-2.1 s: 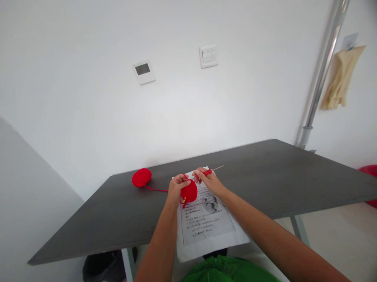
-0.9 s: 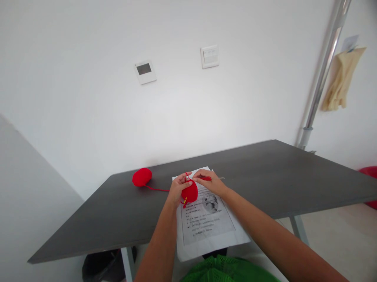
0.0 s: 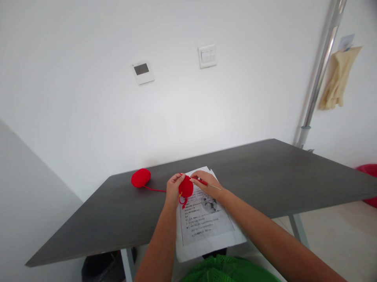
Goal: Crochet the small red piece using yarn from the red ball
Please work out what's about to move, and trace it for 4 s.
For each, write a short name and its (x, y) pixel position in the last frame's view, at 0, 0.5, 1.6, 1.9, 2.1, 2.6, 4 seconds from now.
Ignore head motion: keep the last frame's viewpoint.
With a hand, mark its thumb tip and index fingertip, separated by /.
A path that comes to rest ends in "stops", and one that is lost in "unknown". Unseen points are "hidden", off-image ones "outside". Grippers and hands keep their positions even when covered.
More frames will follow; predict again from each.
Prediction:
small red crochet piece: (186, 187) (186, 187) (188, 190) (187, 191) (187, 191) (186, 190) (178, 192)
red-handled crochet hook: (202, 181) (202, 181) (205, 182) (204, 181) (204, 180) (208, 173) (208, 173)
left hand: (185, 175)/(185, 176) (185, 175)/(184, 177) (187, 178)/(188, 176) (189, 179)/(189, 172) (190, 180)/(189, 171) (189, 180)/(188, 171) (183, 184)/(187, 178)
right hand: (192, 180)/(191, 180) (192, 179)/(191, 181) (193, 179)/(194, 186) (193, 180)/(192, 182) (192, 180)/(191, 182) (195, 171)/(195, 177) (196, 175)/(196, 180)

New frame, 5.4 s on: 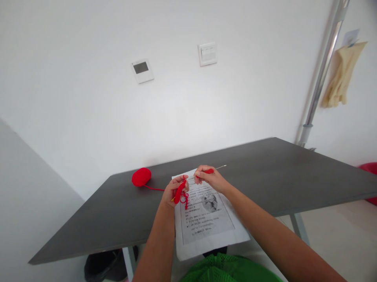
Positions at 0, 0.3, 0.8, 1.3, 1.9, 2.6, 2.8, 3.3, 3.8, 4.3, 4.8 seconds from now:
left hand: (184, 185)/(188, 178) (184, 184)/(187, 178) (184, 185)/(188, 178) (185, 185)/(189, 179) (184, 185)/(188, 179) (185, 186)/(189, 179) (185, 186)/(189, 179) (188, 182)/(189, 170) (184, 182)/(188, 172) (182, 184)/(188, 175) (186, 184)/(188, 177)

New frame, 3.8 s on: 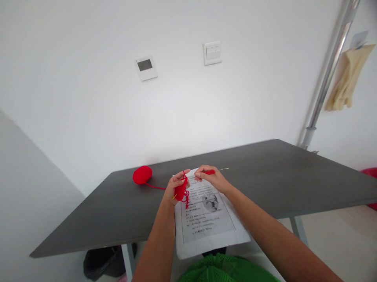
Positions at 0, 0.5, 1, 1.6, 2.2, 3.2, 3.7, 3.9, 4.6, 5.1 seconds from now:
small red crochet piece: (181, 189) (180, 190) (182, 190) (187, 189) (190, 189) (189, 189) (190, 189) (190, 189) (192, 190) (191, 187)
red-handled crochet hook: (210, 172) (210, 171) (212, 170) (211, 171) (206, 176) (212, 172) (211, 172) (209, 174) (204, 179) (204, 180)
left hand: (186, 181)/(189, 171) (184, 183)/(189, 174) (187, 183)/(189, 176) (190, 180)/(189, 173) (194, 182)/(192, 172) (191, 180)/(191, 175) (191, 180)/(190, 175) (190, 180)/(190, 175) (193, 181)/(193, 176) (187, 174)/(189, 175)

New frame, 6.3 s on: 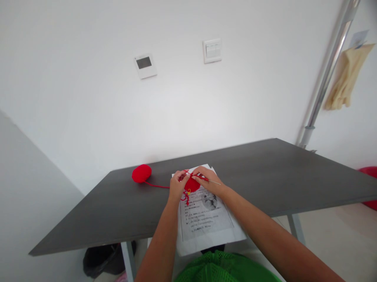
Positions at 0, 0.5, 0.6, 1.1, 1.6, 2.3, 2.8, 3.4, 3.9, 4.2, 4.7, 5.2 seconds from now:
red-handled crochet hook: (203, 178) (203, 177) (204, 175) (209, 171) (210, 169) (211, 166) (208, 170) (206, 173) (205, 173) (205, 174) (208, 171) (206, 173)
right hand: (195, 177)/(193, 177) (194, 177)/(193, 179) (195, 176)/(194, 177) (198, 174)/(198, 176) (199, 173)/(199, 175) (199, 170)/(199, 172) (196, 173)/(196, 174) (195, 174)/(194, 175) (195, 175)/(194, 177) (195, 173)/(193, 175) (196, 171)/(195, 174) (194, 177)/(193, 178)

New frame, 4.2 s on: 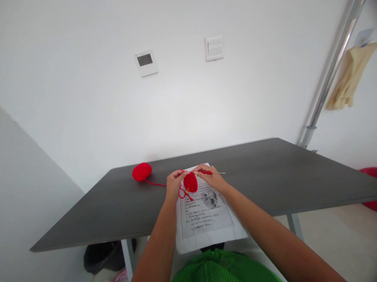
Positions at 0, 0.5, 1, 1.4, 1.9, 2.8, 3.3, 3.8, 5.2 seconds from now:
small red crochet piece: (190, 183) (189, 183) (187, 187) (189, 187) (186, 185) (183, 188) (182, 190) (181, 189) (188, 190)
red-handled crochet hook: (206, 172) (208, 169) (206, 172) (206, 171) (209, 170) (210, 169) (211, 168) (214, 167) (200, 180)
left hand: (187, 172)/(186, 173) (189, 173)/(189, 175) (189, 172)/(191, 171) (192, 177)/(189, 166) (190, 176)/(187, 164) (189, 181)/(191, 171) (186, 182)/(192, 173) (186, 181)/(190, 172) (194, 180)/(193, 172)

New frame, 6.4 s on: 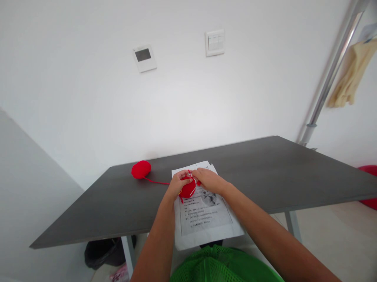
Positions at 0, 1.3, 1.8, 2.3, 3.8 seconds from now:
small red crochet piece: (188, 187) (187, 187) (186, 186) (186, 186) (181, 183)
red-handled crochet hook: (197, 181) (199, 174) (212, 164) (207, 168) (205, 175)
left hand: (194, 180)/(194, 172) (191, 175)/(187, 176) (189, 174)/(187, 175) (189, 174)/(187, 175) (185, 172)/(183, 171)
right hand: (198, 180)/(194, 178) (198, 174)/(195, 176) (212, 154)/(204, 167) (204, 160)/(198, 170) (194, 171)/(193, 176)

